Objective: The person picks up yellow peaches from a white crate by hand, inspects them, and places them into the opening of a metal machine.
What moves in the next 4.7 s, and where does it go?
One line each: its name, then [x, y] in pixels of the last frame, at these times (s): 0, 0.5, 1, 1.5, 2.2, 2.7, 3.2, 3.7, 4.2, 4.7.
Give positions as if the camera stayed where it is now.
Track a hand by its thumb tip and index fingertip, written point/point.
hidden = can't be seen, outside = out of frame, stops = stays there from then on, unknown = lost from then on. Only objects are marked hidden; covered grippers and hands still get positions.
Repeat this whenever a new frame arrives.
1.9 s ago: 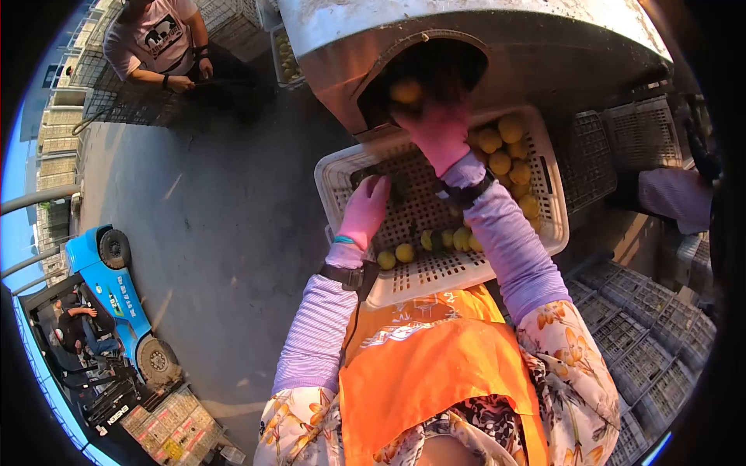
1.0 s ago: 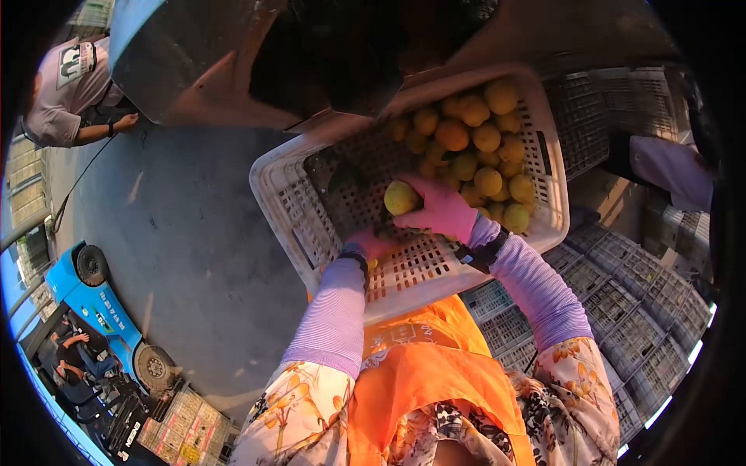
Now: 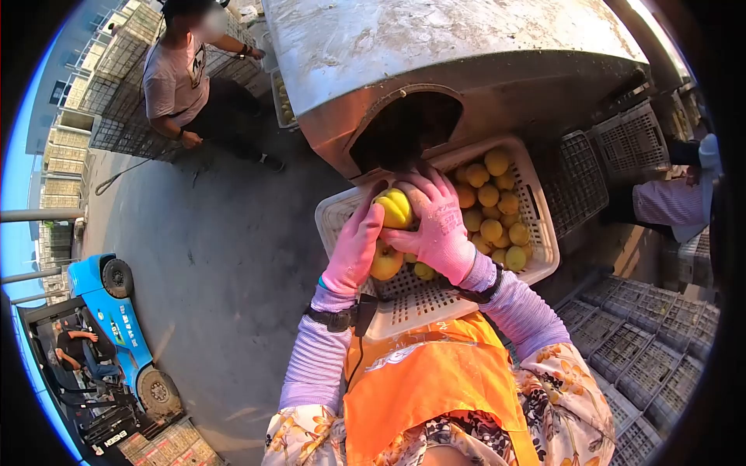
yellow peach: [385, 261] [381, 234] [392, 204] [388, 98] hidden hidden hidden hidden hidden hidden
yellow peach: hidden hidden hidden hidden [423, 236] [388, 129] hidden hidden hidden hidden
yellow peach: hidden hidden hidden hidden [396, 240] [368, 221] [401, 181] hidden hidden hidden
yellow peach: hidden hidden hidden hidden [407, 274] [362, 275] [388, 274] [385, 230] [386, 125] hidden
left hand: [366, 202]/[379, 186] [343, 189]/[367, 178] [335, 196]/[349, 159] [425, 257]/[401, 244] [402, 252]/[388, 219] [346, 226]/[375, 209] [348, 205]/[384, 181] [328, 197]/[354, 174] [318, 224]/[328, 209] [347, 278]/[344, 273]
right hand: [384, 236]/[396, 180] [382, 259]/[389, 190] [387, 229]/[410, 174] [397, 169]/[410, 134] [424, 262]/[417, 216] [379, 150]/[401, 118] [383, 202]/[414, 151] [384, 251]/[401, 190] [373, 142]/[395, 108] [528, 198]/[530, 197]

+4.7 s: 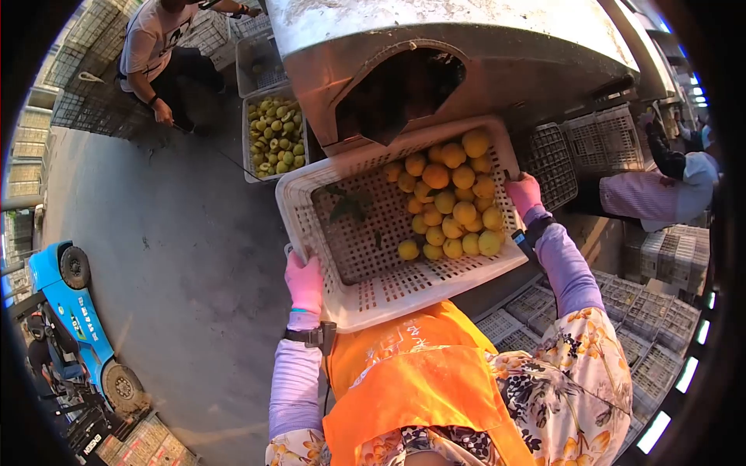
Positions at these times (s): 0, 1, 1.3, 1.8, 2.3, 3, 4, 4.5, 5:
yellow peach: hidden hidden hidden [402, 179] [369, 95] hidden hidden hidden hidden
yellow peach: hidden hidden hidden [371, 179] [342, 194] [392, 153] hidden hidden hidden
yellow peach: hidden hidden hidden [346, 191] [299, 221] [333, 199] [370, 101] hidden hidden
yellow peach: hidden hidden hidden [367, 219] [331, 256] [349, 240] [347, 199] [380, 149] hidden
left hand: [312, 260]/[309, 255] [388, 195]/[360, 172] [380, 196]/[364, 177] [315, 196]/[355, 171] [254, 238]/[312, 189] [292, 209]/[351, 180] [309, 164]/[352, 161] [326, 175]/[340, 164] [384, 221]/[368, 198]
right hand: [506, 182]/[507, 180] [388, 183]/[399, 170] [385, 185]/[386, 171] [405, 201]/[407, 165] [353, 117]/[384, 87] [380, 176]/[407, 124] [356, 115]/[387, 74] [365, 170]/[395, 121] [394, 185]/[392, 157]

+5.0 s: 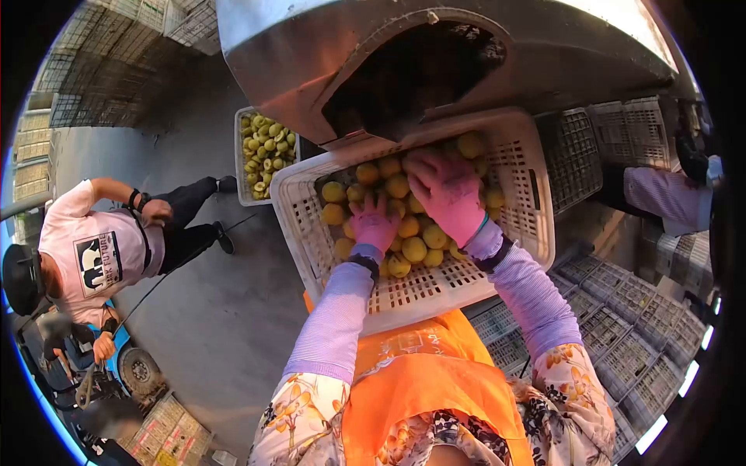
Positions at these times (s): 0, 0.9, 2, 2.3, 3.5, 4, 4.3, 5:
yellow peach: hidden [371, 210] [384, 205] [389, 114] hidden hidden hidden hidden
yellow peach: hidden hidden hidden hidden [431, 227] [380, 65] hidden hidden
yellow peach: hidden hidden hidden hidden [379, 215] [351, 191] [386, 135] hidden
yellow peach with leaf: hidden hidden hidden hidden [402, 270] [352, 262] [357, 244] [381, 113]
left hand: [398, 217]/[380, 190] [382, 228]/[357, 181] [363, 210]/[345, 156] [330, 194]/[321, 165] [371, 222]/[363, 198] [307, 192]/[369, 191] [323, 171]/[378, 167] [307, 174]/[327, 163]
right hand: [409, 187]/[407, 155] [402, 162]/[449, 106] [376, 247]/[410, 164] [374, 134]/[413, 86] [423, 259]/[443, 188] [359, 98]/[402, 44] [367, 159]/[395, 99] [361, 129]/[397, 78]

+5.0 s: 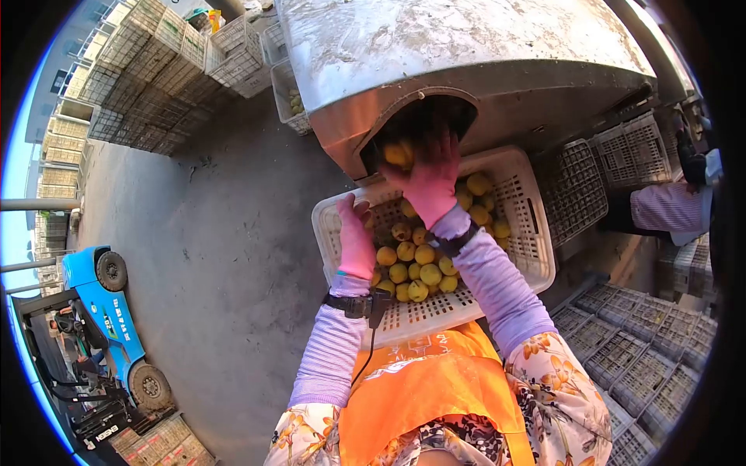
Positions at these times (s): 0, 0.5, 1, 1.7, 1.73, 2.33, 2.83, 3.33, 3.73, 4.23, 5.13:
yellow peach: hidden hidden [433, 229] [403, 116] [405, 111] hidden hidden hidden hidden hidden hidden
yellow peach: hidden [368, 216] [399, 228] [371, 200] [373, 201] [397, 126] hidden hidden hidden hidden hidden
yellow peach: hidden hidden [411, 279] [385, 256] [386, 254] [383, 240] [402, 211] hidden hidden hidden hidden
yellow peach: hidden hidden hidden hidden hidden hidden hidden hidden [426, 201] [429, 230] hidden
yellow peach: hidden hidden hidden hidden hidden hidden hidden hidden [399, 211] [392, 226] [402, 142]
yellow peach: hidden hidden hidden hidden hidden hidden hidden hidden hidden [400, 266] [377, 232]
left hand: [344, 200]/[358, 195] [382, 220]/[355, 209] [390, 229]/[413, 234] [389, 217]/[355, 180] [392, 217]/[355, 181] [360, 206]/[351, 189] [380, 202]/[388, 186] [415, 213]/[391, 207] [400, 205]/[396, 206] [378, 228]/[398, 220] [347, 199]/[383, 192]
right hand: [384, 166]/[409, 128] [452, 223]/[453, 204] [437, 254]/[444, 203] [389, 142]/[422, 102] [389, 152]/[424, 109] [383, 145]/[407, 112] [397, 234]/[412, 182] [430, 196]/[438, 169] [422, 215]/[433, 199] [424, 252]/[436, 206] [390, 155]/[416, 123]

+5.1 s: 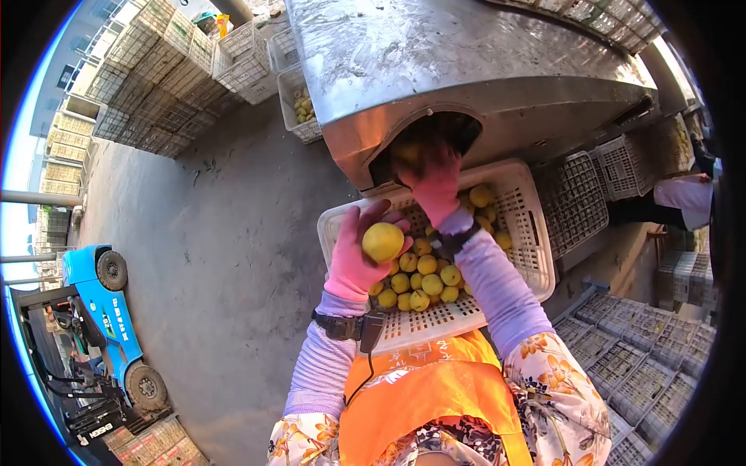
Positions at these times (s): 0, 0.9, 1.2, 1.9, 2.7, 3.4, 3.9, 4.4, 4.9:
yellow peach: [382, 242] [403, 146] hidden hidden hidden hidden hidden hidden hidden
yellow peach: hidden hidden hidden [396, 245] [420, 192] hidden hidden hidden hidden
yellow peach: hidden hidden hidden [398, 284] [386, 244] [411, 187] hidden hidden hidden
yellow peach: hidden hidden hidden hidden hidden hidden hidden [425, 238] [403, 133]
yellow peach with leaves: hidden hidden hidden hidden hidden hidden hidden [408, 273] [377, 233]
left hand: [354, 209]/[388, 203] [386, 235]/[375, 230] [415, 261]/[399, 244] [400, 251]/[393, 233] [349, 206]/[380, 193] [375, 217]/[370, 204] [408, 238]/[398, 226] [403, 245]/[408, 229] [354, 227]/[380, 214]
right hand: [396, 167]/[422, 136] [387, 161]/[413, 126] [423, 221]/[424, 204] [425, 247]/[442, 203] [408, 210]/[426, 168] [398, 201]/[430, 162] [419, 225]/[429, 206] [417, 258]/[433, 210] [397, 170]/[424, 132]

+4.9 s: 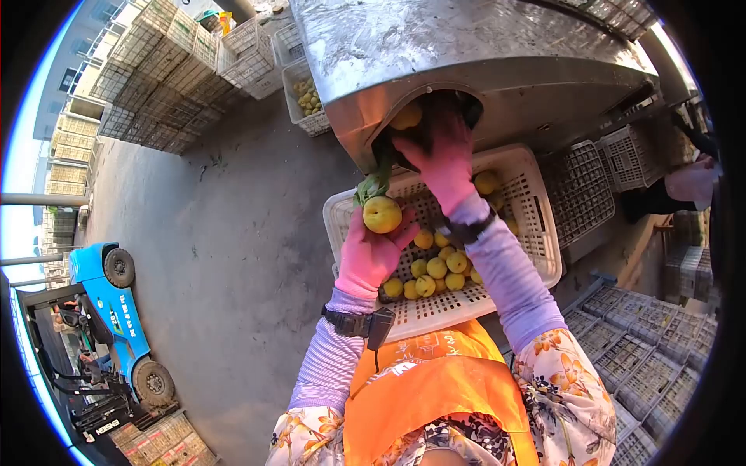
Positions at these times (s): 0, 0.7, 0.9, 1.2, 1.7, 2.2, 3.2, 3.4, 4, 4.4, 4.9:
yellow peach with leaves: [381, 214] [406, 101] hidden hidden hidden hidden hidden hidden hidden hidden hidden
yellow peach: hidden hidden [451, 212] [440, 219] [435, 192] hidden hidden hidden hidden hidden hidden
yellow peach: hidden hidden hidden [415, 227] [393, 206] [404, 202] hidden hidden hidden hidden hidden
yellow peach: hidden hidden hidden [414, 248] [399, 246] [396, 244] [404, 104] hidden hidden hidden hidden
yellow peach: hidden hidden hidden hidden hidden hidden hidden [435, 261] [455, 236] [439, 190] hidden
yellow peach: hidden hidden hidden hidden hidden hidden hidden hidden [406, 245] [393, 216] [404, 209]
yellow peach: hidden hidden hidden hidden hidden hidden hidden hidden [400, 278] [399, 260] [390, 256]
left hand: [359, 208]/[384, 195] [425, 244]/[408, 226] [449, 245]/[441, 223] [418, 226]/[415, 226] [382, 216]/[395, 206] [370, 194]/[406, 194] [399, 262]/[390, 246] [397, 281]/[395, 264] [409, 250]/[411, 244] [377, 219]/[402, 215] [370, 182]/[409, 193]
right hand: [400, 152]/[426, 114] [431, 166]/[442, 142] [455, 219]/[452, 210] [443, 232]/[445, 214] [427, 209]/[446, 169] [395, 220]/[406, 168] [409, 169]/[424, 139] [431, 255]/[427, 240] [460, 262]/[453, 214] [427, 210]/[450, 157] [398, 234]/[406, 176]

